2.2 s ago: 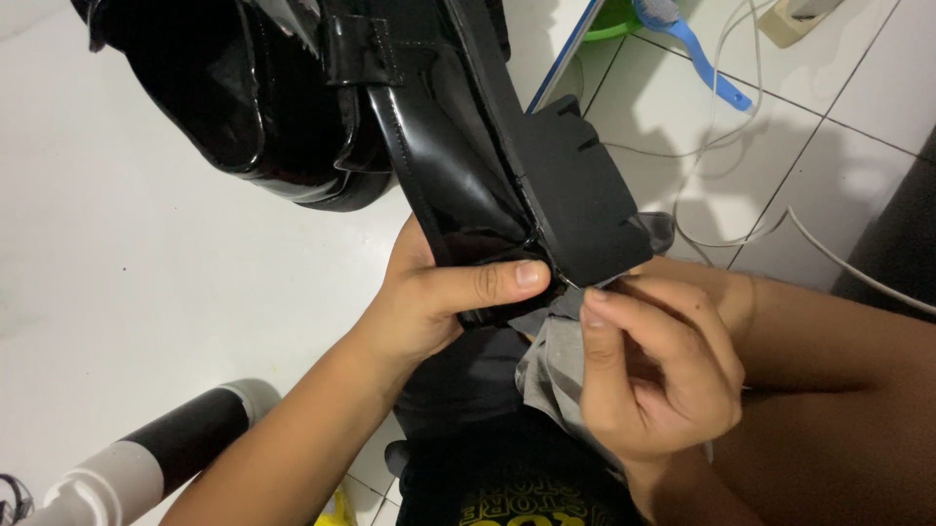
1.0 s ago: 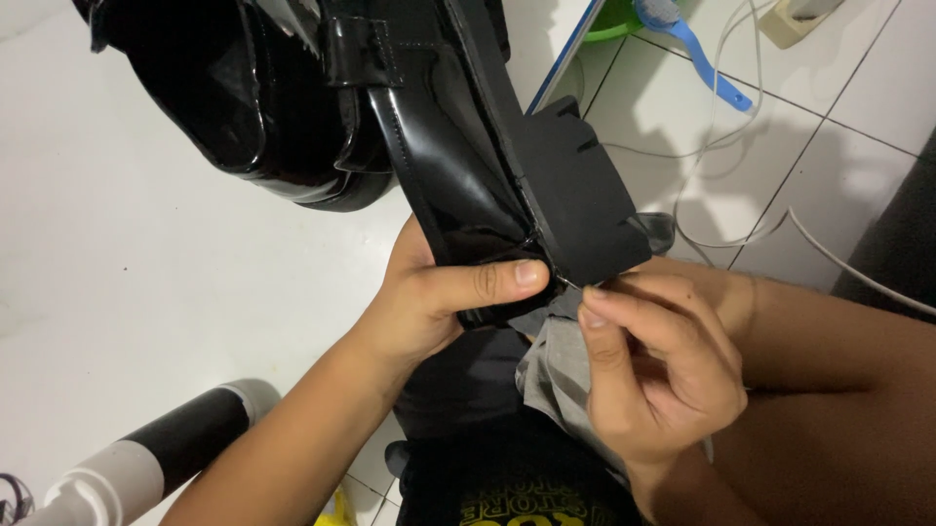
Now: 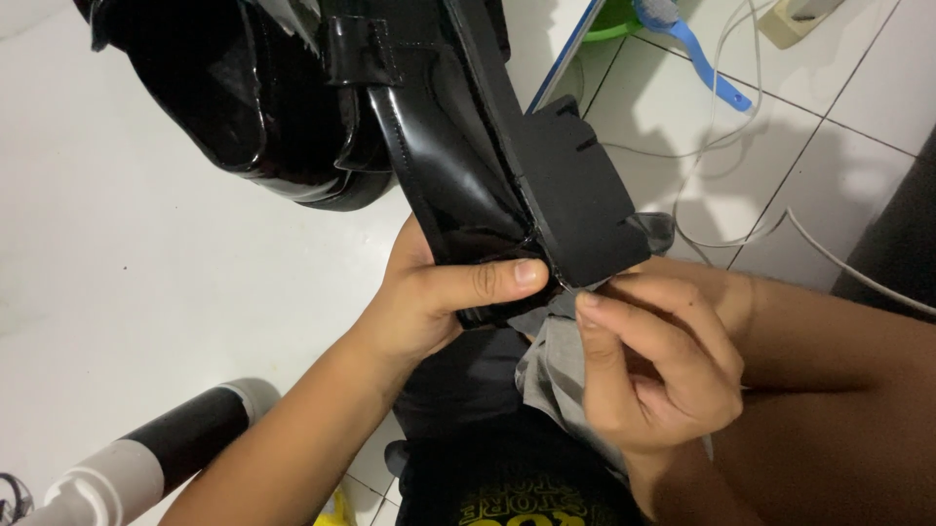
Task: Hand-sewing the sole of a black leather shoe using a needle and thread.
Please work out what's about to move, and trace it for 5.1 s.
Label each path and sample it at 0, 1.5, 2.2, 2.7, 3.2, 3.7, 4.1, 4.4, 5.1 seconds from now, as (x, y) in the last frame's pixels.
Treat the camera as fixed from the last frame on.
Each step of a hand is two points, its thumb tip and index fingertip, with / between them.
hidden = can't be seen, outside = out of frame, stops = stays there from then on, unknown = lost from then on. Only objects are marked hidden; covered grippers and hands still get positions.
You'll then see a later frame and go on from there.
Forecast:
black patent leather loafer: (472, 123) (474, 122) (472, 121) (472, 122) (475, 121) (460, 141) (385, 202) (431, 300) (387, 416)
thin bent metal needle tool: (573, 292) (569, 290) (564, 286) (564, 287) (564, 286) (580, 332) (690, 270) (723, 293) (474, 282)
left hand: (528, 277)/(535, 222) (528, 279)/(535, 220) (528, 276)/(530, 223) (526, 277)/(534, 224) (527, 274)/(531, 214) (537, 295)/(544, 234) (569, 383)/(541, 266) (567, 455)/(563, 399) (406, 423)/(392, 263)
right hand: (580, 307)/(588, 298) (581, 300)/(587, 298) (577, 299)/(578, 296) (578, 294)/(574, 293) (581, 296)/(577, 290) (574, 317)/(636, 246) (607, 328)/(635, 245) (671, 319)/(681, 227) (442, 372)/(438, 259)

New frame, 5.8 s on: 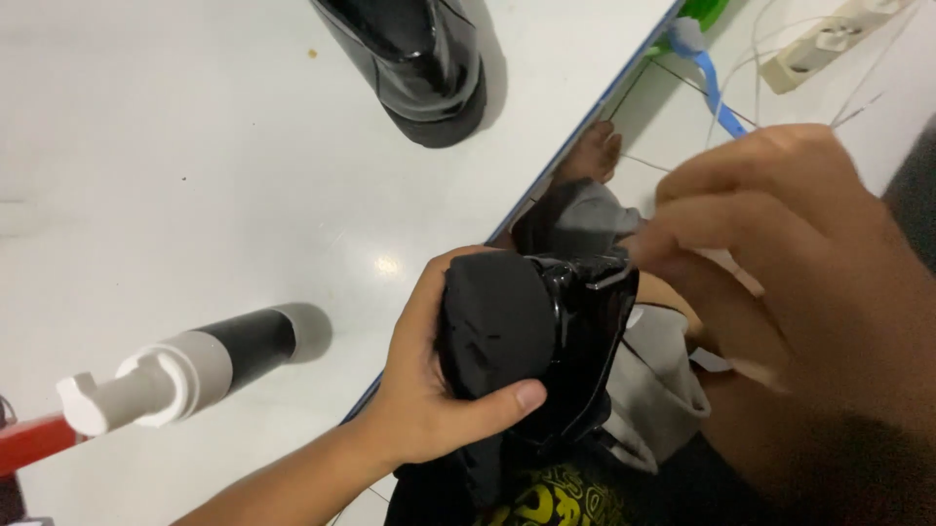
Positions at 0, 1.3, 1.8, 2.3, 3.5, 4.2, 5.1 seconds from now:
thin bent metal needle tool: (622, 275) (632, 374) (634, 366) (638, 368) (639, 361) stops
left hand: (531, 392)/(506, 260) (513, 440)/(524, 282) stops
right hand: (659, 267)/(669, 259) (643, 395)/(623, 400) (654, 391)/(630, 390) (645, 392)/(628, 394) (660, 396)/(629, 393) (665, 403)/(628, 391) (676, 385)/(636, 386)

